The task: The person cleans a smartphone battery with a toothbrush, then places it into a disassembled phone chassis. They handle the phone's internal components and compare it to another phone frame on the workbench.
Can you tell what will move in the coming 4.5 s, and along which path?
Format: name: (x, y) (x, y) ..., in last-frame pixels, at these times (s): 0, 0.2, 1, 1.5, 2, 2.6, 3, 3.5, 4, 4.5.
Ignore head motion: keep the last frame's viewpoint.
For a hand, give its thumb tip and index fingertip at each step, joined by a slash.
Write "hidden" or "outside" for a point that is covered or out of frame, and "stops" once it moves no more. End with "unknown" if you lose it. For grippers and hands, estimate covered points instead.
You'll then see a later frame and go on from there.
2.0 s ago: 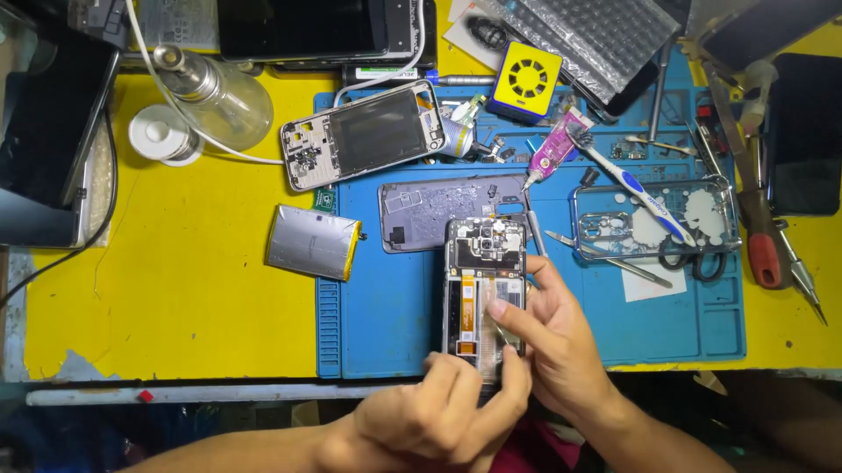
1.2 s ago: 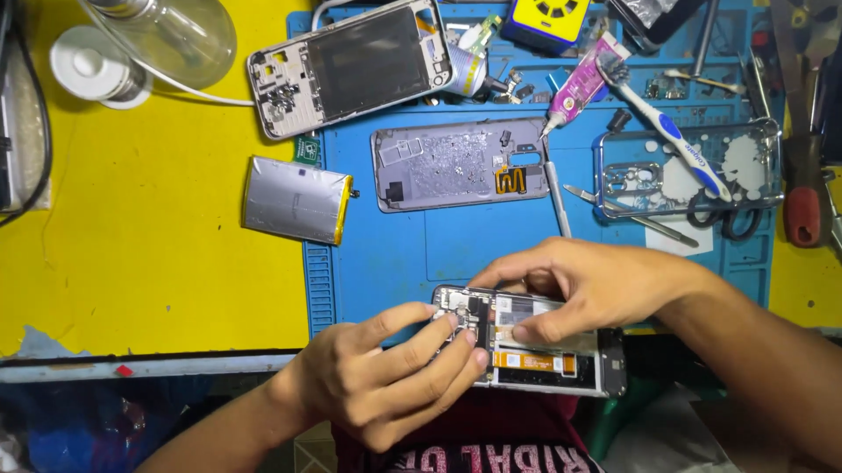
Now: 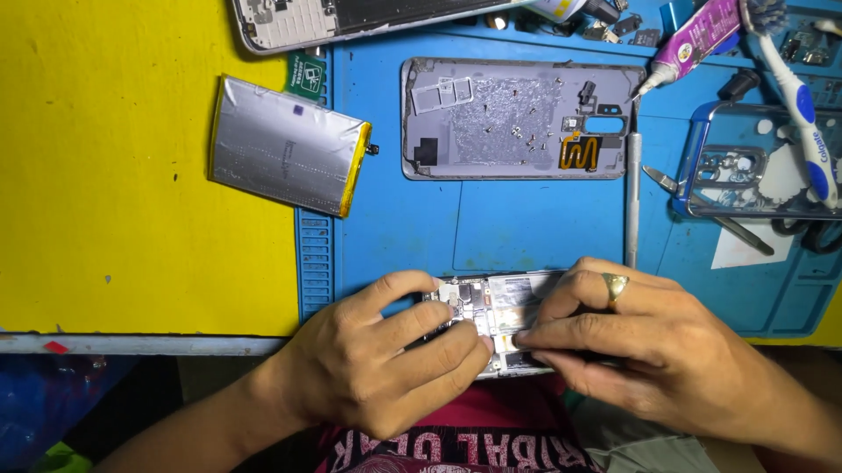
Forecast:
opened black phone chassis with circuit board: (520, 325) (519, 322) (519, 321) (519, 319) (518, 320) (516, 320) (517, 322) (520, 324) (576, 354) (591, 295)
left hand: (481, 349)/(482, 347) (484, 342)/(480, 344) (483, 337)/(486, 346) (493, 344)/(481, 349) (489, 337)/(478, 347) (486, 346)/(474, 351) (488, 354)/(484, 351) (484, 365)/(483, 347) (535, 444)/(561, 395) (565, 304)/(573, 286)
right hand: (541, 368)/(522, 342) (540, 368)/(518, 338) (534, 373)/(512, 343) (533, 375)/(510, 346) (535, 370)/(513, 344) (535, 370)/(512, 345) (540, 372)/(514, 345) (550, 348)/(533, 330) (535, 332)/(530, 309) (631, 256)/(665, 247)

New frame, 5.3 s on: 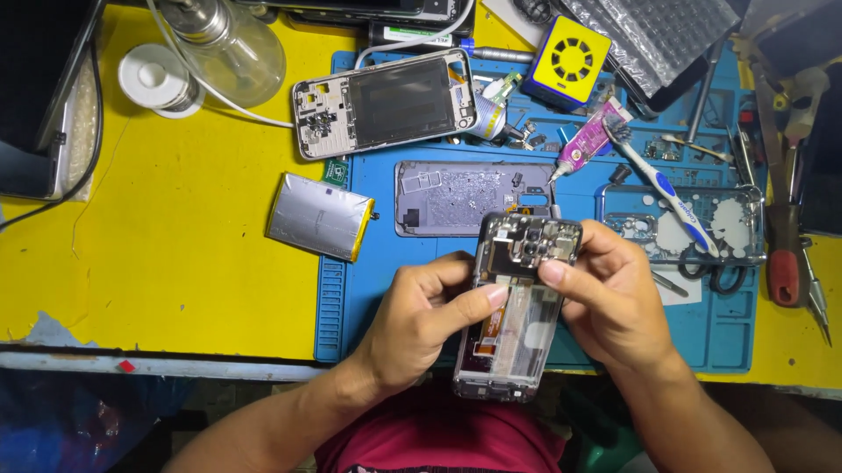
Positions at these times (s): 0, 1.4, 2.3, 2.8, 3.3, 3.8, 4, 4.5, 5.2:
opened black phone chassis with circuit board: (516, 305) (536, 281) (533, 283) (532, 294) (518, 306) (441, 264) (437, 271) (439, 269) (451, 273)
left hand: (499, 291)/(512, 290) (498, 317)/(508, 312) (501, 305)/(472, 327) (502, 303)/(455, 328) (491, 305)/(496, 308) (431, 293)/(429, 281) (429, 305)/(415, 302) (431, 302)/(427, 288) (441, 305)/(436, 311)
right hand: (546, 267)/(543, 248) (568, 255)/(565, 234) (570, 269)/(572, 241) (573, 284)/(582, 265) (550, 285)/(547, 260) (513, 316)/(536, 299) (489, 308)/(515, 294) (466, 317)/(510, 297) (475, 296)/(483, 292)

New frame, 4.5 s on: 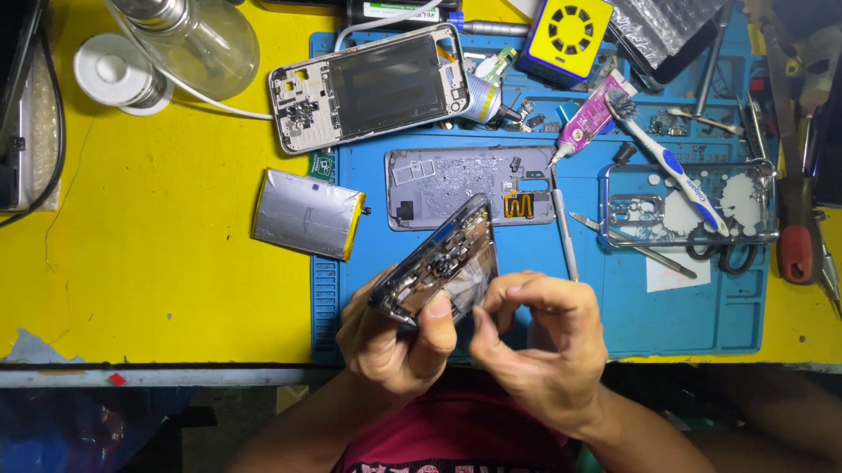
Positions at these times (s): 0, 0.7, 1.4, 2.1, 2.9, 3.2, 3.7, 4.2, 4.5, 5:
opened black phone chassis with circuit board: (441, 267) (454, 272) (436, 263) (532, 304) (559, 287) (560, 290) (558, 295) (542, 302) (551, 302) (578, 291)
clear plastic film strip: hidden (471, 288) (448, 310) (488, 347) (506, 306) (508, 306) hidden hidden hidden hidden
left hand: (434, 303)/(429, 288) (445, 309)/(440, 314) (426, 301)/(430, 291) (510, 313)/(487, 324) (491, 313)/(484, 308) (483, 308)/(480, 314) (481, 302)/(480, 273) (475, 281)/(487, 228) (493, 279)/(499, 229) (469, 313)/(484, 258)
right hand: (472, 315)/(518, 295) (480, 294)/(488, 290) (458, 388)/(467, 344) (513, 318)/(526, 292) (538, 290)/(553, 260) (538, 295)/(550, 270) (534, 304)/(545, 280) (518, 314)/(531, 294) (525, 312)/(542, 277) (557, 297)/(577, 271)

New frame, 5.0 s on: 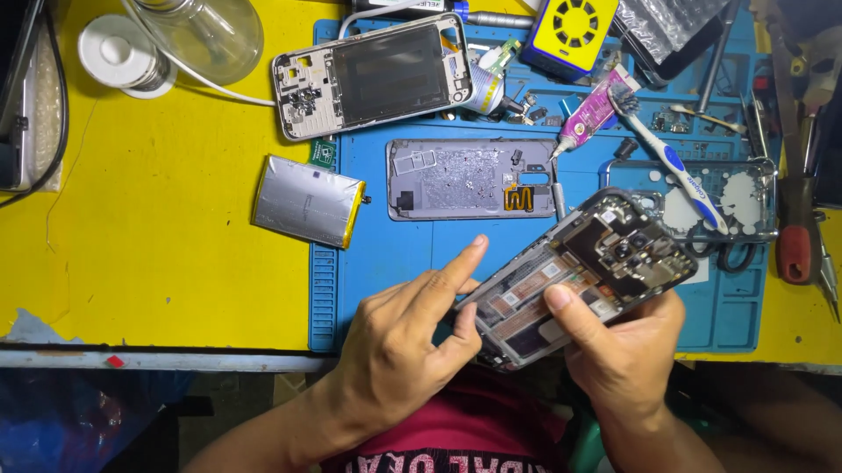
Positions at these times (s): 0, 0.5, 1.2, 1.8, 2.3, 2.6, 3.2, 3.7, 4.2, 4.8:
opened black phone chassis with circuit board: (575, 281) (528, 332) (527, 335) (502, 290) (430, 269) (410, 259) (410, 246) (436, 242) (436, 248) (456, 278)
silver craft knife: (559, 201) (559, 201) (559, 201) (559, 201) (548, 220) (431, 259) (430, 255) (518, 264) (516, 275) (687, 200)
left hand: (466, 301)/(482, 245) (483, 306)/(504, 267) (511, 323)/(514, 281) (442, 325)/(453, 309) (428, 314)/(436, 306) (421, 314)/(433, 303) (421, 318)/(436, 304) (434, 315)/(442, 305) (435, 314)/(442, 306) (426, 320)/(440, 307)
right hand: (554, 287)/(575, 263) (502, 341)/(505, 311) (547, 340)/(523, 332) (645, 315)/(619, 358) (599, 249)/(594, 219) (510, 320)/(481, 289) (499, 309)/(470, 288) (574, 331)/(539, 283) (556, 312)/(552, 278) (682, 206)/(681, 193)

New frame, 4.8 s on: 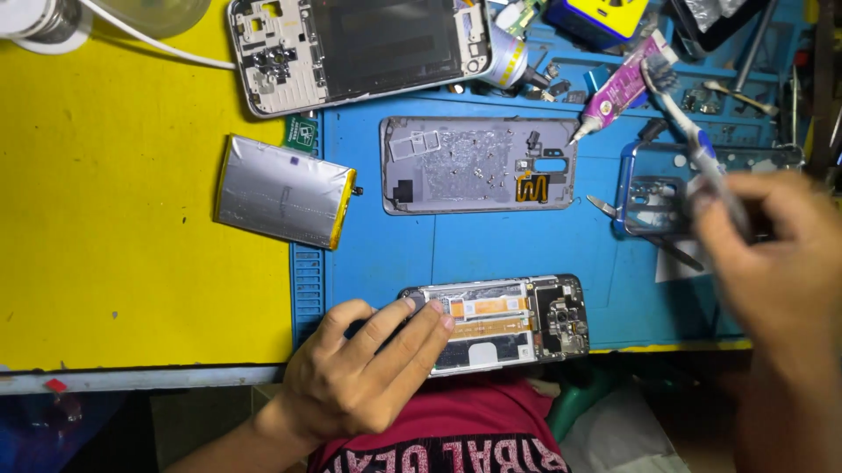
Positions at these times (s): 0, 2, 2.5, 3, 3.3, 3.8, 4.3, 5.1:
opened black phone chassis with circuit board: (493, 325) (346, 341) (88, 308) (132, 281) (145, 270) (134, 268) stops
silver phone battery with yellow edge: (286, 192) (286, 192) (286, 192) (299, 210) (502, 289) (516, 290) (517, 272) (522, 259)
white and blue toothbrush: (693, 131) (693, 131) (693, 131) (693, 131) (693, 131) (693, 131) (832, 191) (620, 304)
silver craft knife: (724, 197) hidden hidden (791, 125) stops
left hand: (434, 339)/(448, 322) (325, 390)/(324, 414) (95, 376)/(124, 359) (217, 367)/(175, 326) (221, 368)/(184, 314) (422, 358)/(427, 333) (509, 324)/(503, 301) (495, 315)/(502, 287)
right hand: (707, 199)/(709, 185) (707, 260)/(703, 234) (441, 294)/(416, 268) (336, 269)/(278, 213) (499, 340)/(523, 305) (607, 293)/(606, 287) outside (550, 287)/(546, 256)

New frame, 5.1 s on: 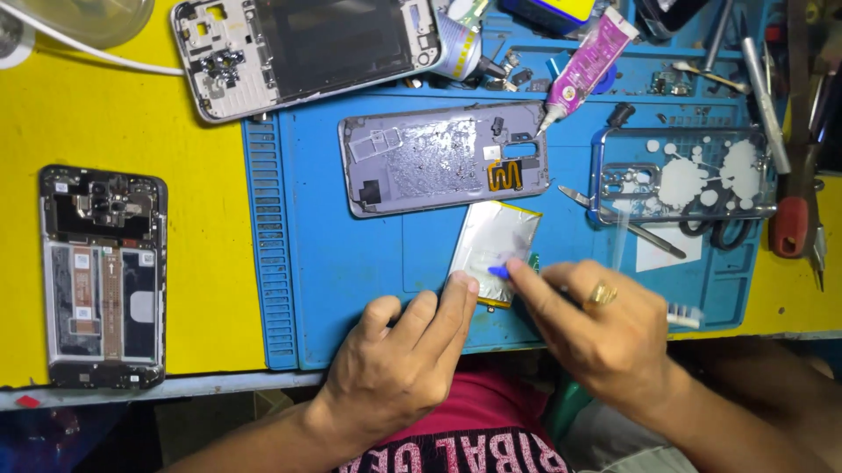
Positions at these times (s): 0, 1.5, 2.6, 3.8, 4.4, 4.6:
silver phone battery with yellow edge: (492, 254) (494, 253) (462, 264) stops
white and blue toothbrush: (592, 294) (608, 310) (599, 308) (571, 275) (577, 280) (579, 292)
left hand: (464, 312)/(471, 283) (480, 301)/(479, 295) (459, 309)/(455, 237) (459, 302)/(448, 239) stops
right hand: (523, 281)/(515, 250) (534, 291)/(532, 267) (531, 296)/(535, 275) (504, 262)/(501, 235) (512, 271)/(513, 247) (520, 282)/(519, 259)

